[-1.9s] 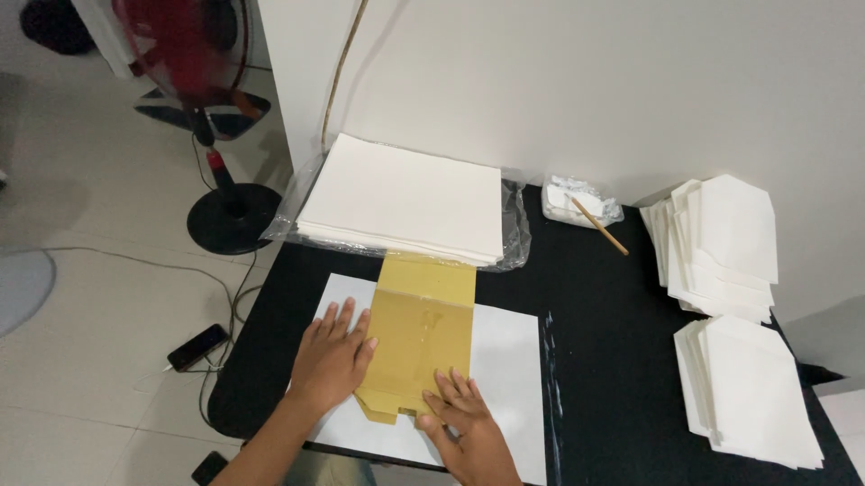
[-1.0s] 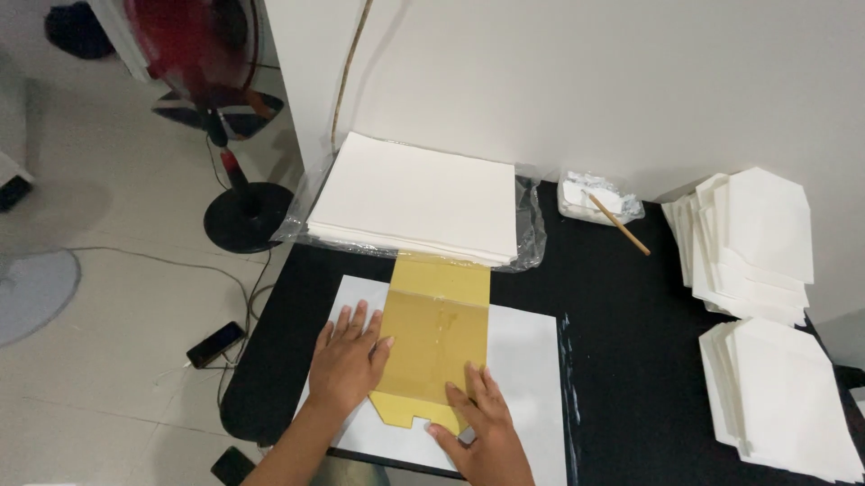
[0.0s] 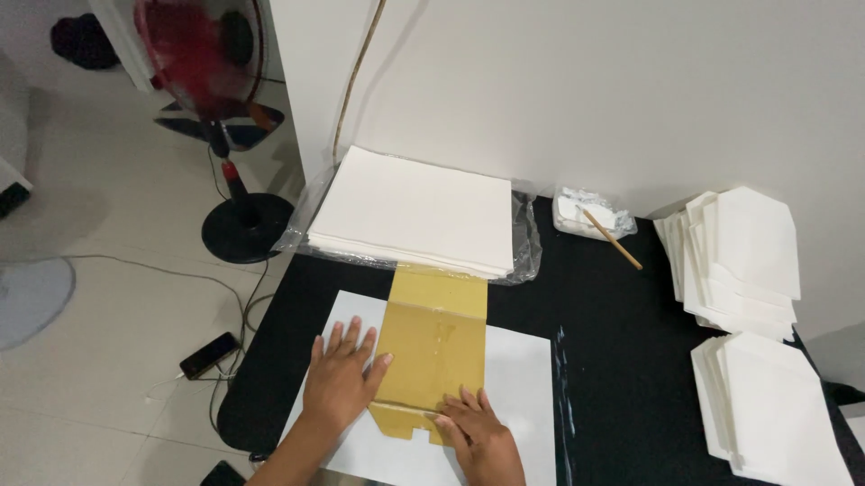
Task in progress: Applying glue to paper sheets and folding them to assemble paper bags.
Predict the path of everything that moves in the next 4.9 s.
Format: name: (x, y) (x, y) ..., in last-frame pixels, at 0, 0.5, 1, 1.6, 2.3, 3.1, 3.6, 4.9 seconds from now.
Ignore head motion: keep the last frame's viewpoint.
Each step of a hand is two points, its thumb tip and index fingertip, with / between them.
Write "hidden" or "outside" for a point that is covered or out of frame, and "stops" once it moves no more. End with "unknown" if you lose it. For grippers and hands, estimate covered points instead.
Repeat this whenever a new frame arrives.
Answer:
left hand: (388, 357)/(372, 331) (389, 356)/(371, 328) (389, 357)/(372, 327) (357, 379)/(318, 343) (375, 398)/(357, 349) (389, 416)/(373, 356) (403, 422)/(373, 348) (390, 425)/(375, 354)
right hand: (440, 424)/(440, 407) (440, 426)/(441, 408) (435, 440)/(439, 412) (436, 443)/(439, 420) (433, 440)/(450, 402) (451, 443)/(457, 410) (455, 435)/(457, 413) (459, 448)/(461, 416)

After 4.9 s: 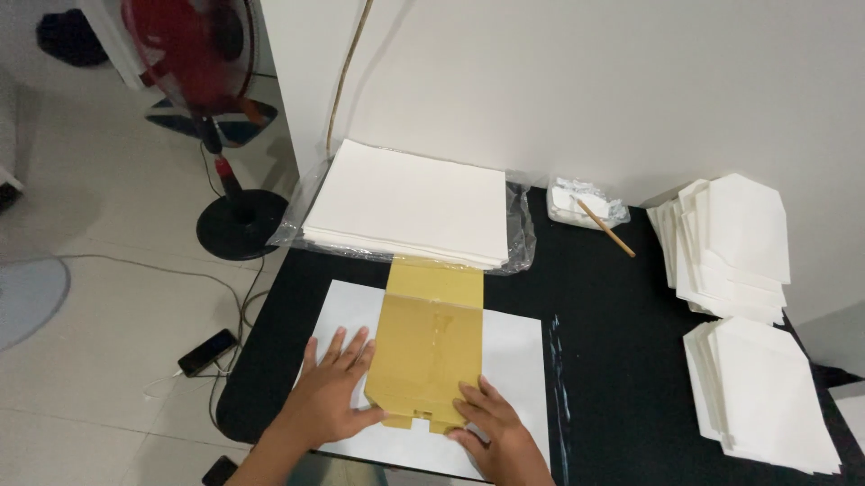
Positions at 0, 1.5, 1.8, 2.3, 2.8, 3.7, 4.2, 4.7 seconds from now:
white paper sheet: (422, 381) (422, 381) (422, 381) (422, 381) (422, 381) (427, 381) (438, 388) (462, 389)
yellow cardboard template: (428, 343) (435, 341) (435, 342) (435, 342) (435, 343) (448, 342) stops
left hand: (387, 414)/(372, 344) (397, 403)/(379, 343) (397, 402)/(378, 342) (395, 404)/(378, 342) (395, 404)/(378, 342) (343, 393)/(293, 370) (368, 366)/(333, 373) (417, 352)/(413, 357)
right hand: (456, 434)/(458, 403) (471, 411)/(463, 397) (470, 410)/(462, 396) (469, 414)/(462, 399) (469, 414)/(461, 397) (455, 426)/(459, 397) stops

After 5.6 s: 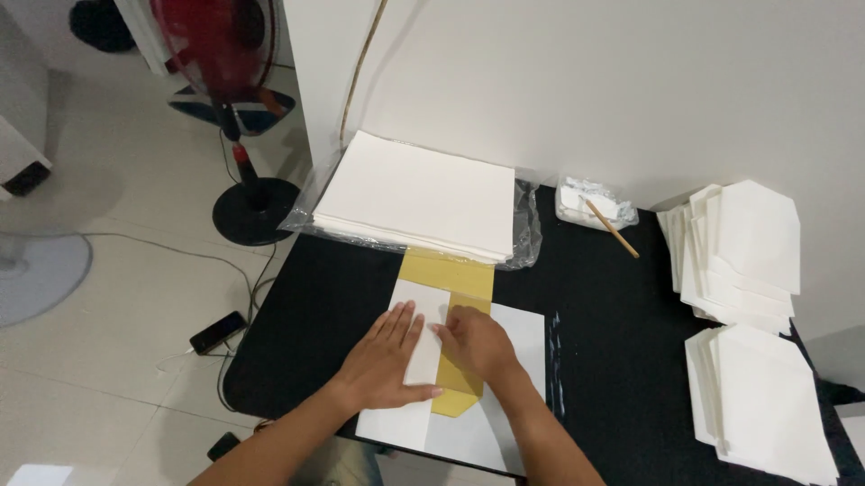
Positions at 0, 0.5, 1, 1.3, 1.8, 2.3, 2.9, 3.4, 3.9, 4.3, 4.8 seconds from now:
white paper sheet: (454, 381) (457, 377) (456, 378) (454, 377) (459, 378) (455, 373) (430, 369) stops
left hand: (441, 388)/(422, 315) (398, 434)/(396, 383) (379, 455)/(389, 401) (413, 382)/(419, 320) (422, 376)/(436, 308) (427, 374)/(439, 306) (435, 345)/(437, 293) (437, 375)/(443, 309) (434, 384)/(442, 308) stops
right hand: (434, 327)/(452, 337) (427, 320)/(451, 329) (426, 320)/(454, 330) (472, 317)/(491, 297) (498, 321)/(515, 319) (521, 328)/(535, 326) (448, 323)/(454, 323) (474, 330)/(477, 309) (474, 401)/(475, 366) (474, 449)/(470, 422) (480, 430)/(476, 399)

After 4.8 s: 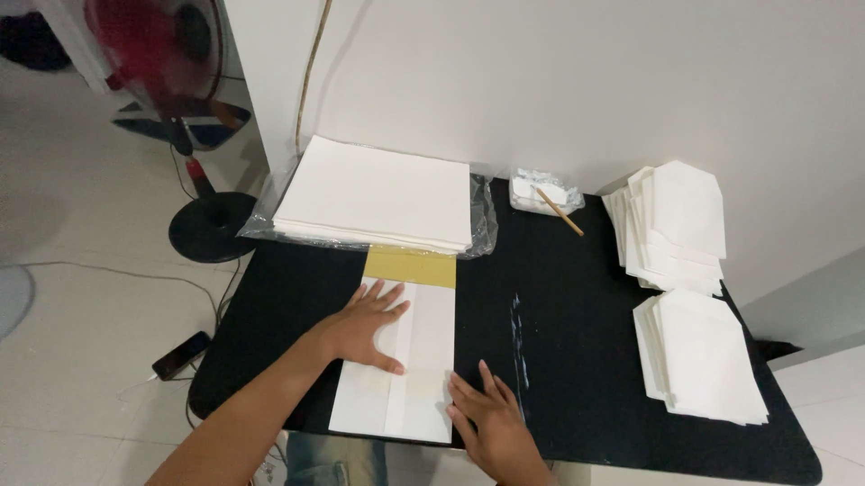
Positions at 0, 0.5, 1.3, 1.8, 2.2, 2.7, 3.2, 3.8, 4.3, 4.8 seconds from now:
white paper sheet: (400, 358) (399, 360) (400, 356) (398, 362) (397, 360) (423, 364) (430, 342) (426, 326) (427, 361) (427, 361)
wooden glue brush: (558, 211) (558, 211) (558, 211) (558, 211) (558, 211) (558, 211) (558, 211) (590, 195) (635, 271) (588, 356)
left hand: (402, 375)/(407, 301) (401, 374)/(407, 302) (403, 375)/(408, 302) (407, 339)/(406, 299) (404, 301)/(391, 270) (493, 384)/(498, 353) (493, 377)/(498, 347) (472, 365)/(494, 336) (485, 361)/(493, 320) (486, 360)/(494, 319)
right hand: (451, 412)/(446, 384) (451, 317)/(448, 297) (423, 460)/(428, 431) (397, 433)/(392, 414) (452, 421)/(443, 386) (502, 436)/(507, 416) (561, 270)/(587, 251) (601, 198)/(594, 197) (656, 277)/(642, 270) (584, 357)/(577, 346)

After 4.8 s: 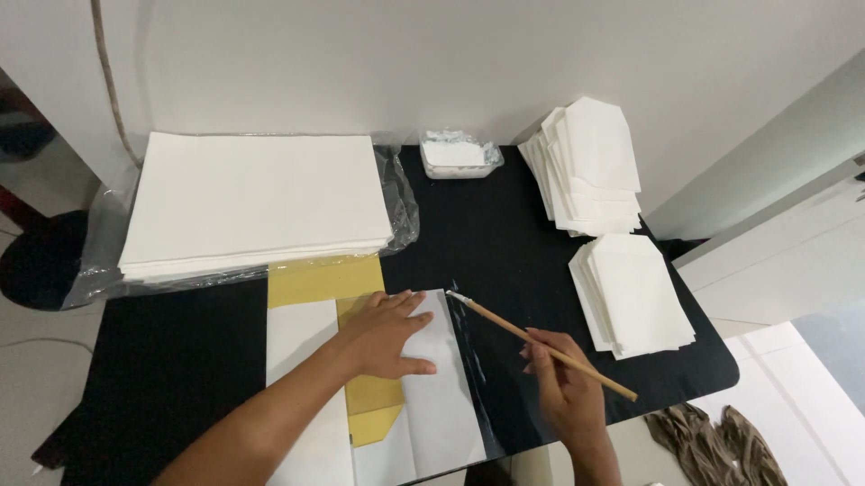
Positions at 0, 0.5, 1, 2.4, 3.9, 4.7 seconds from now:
wooden glue brush: (541, 344) (526, 341) (532, 350) (534, 348) (521, 332) (525, 315)
right hand: (538, 347)/(527, 333) (519, 345)/(512, 331) (524, 352)/(515, 342) (521, 350)/(516, 343) (485, 325)/(490, 312) (482, 311)/(481, 303)

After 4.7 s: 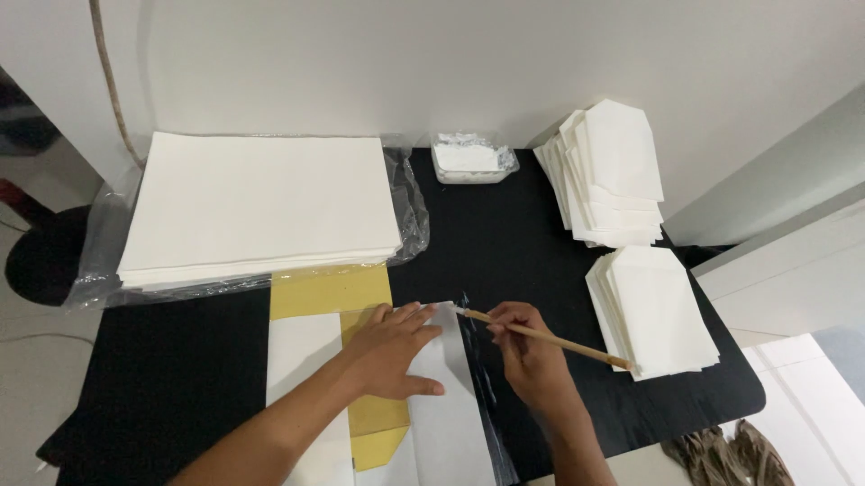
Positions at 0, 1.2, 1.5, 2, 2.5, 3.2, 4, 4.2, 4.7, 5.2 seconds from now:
wooden glue brush: (543, 337) (550, 328) (535, 322) (536, 341) (543, 344) (544, 354) (558, 345) (585, 282) (560, 142) (537, 137)
left hand: (446, 389)/(444, 328) (445, 391)/(444, 332) (445, 391)/(445, 330) (445, 391)/(445, 330) (446, 391)/(439, 320) (444, 391)/(438, 323) (445, 388)/(441, 323) (445, 387)/(439, 320) (436, 380)/(440, 327) (436, 361)/(435, 329)
right hand: (497, 330)/(496, 322) (498, 323)/(499, 320) (491, 322)/(491, 317) (493, 336)/(490, 331) (497, 339)/(493, 333) (502, 356)/(499, 348) (511, 348)/(509, 342) (534, 285)/(535, 280) (529, 141)/(530, 139) (511, 137)/(513, 137)

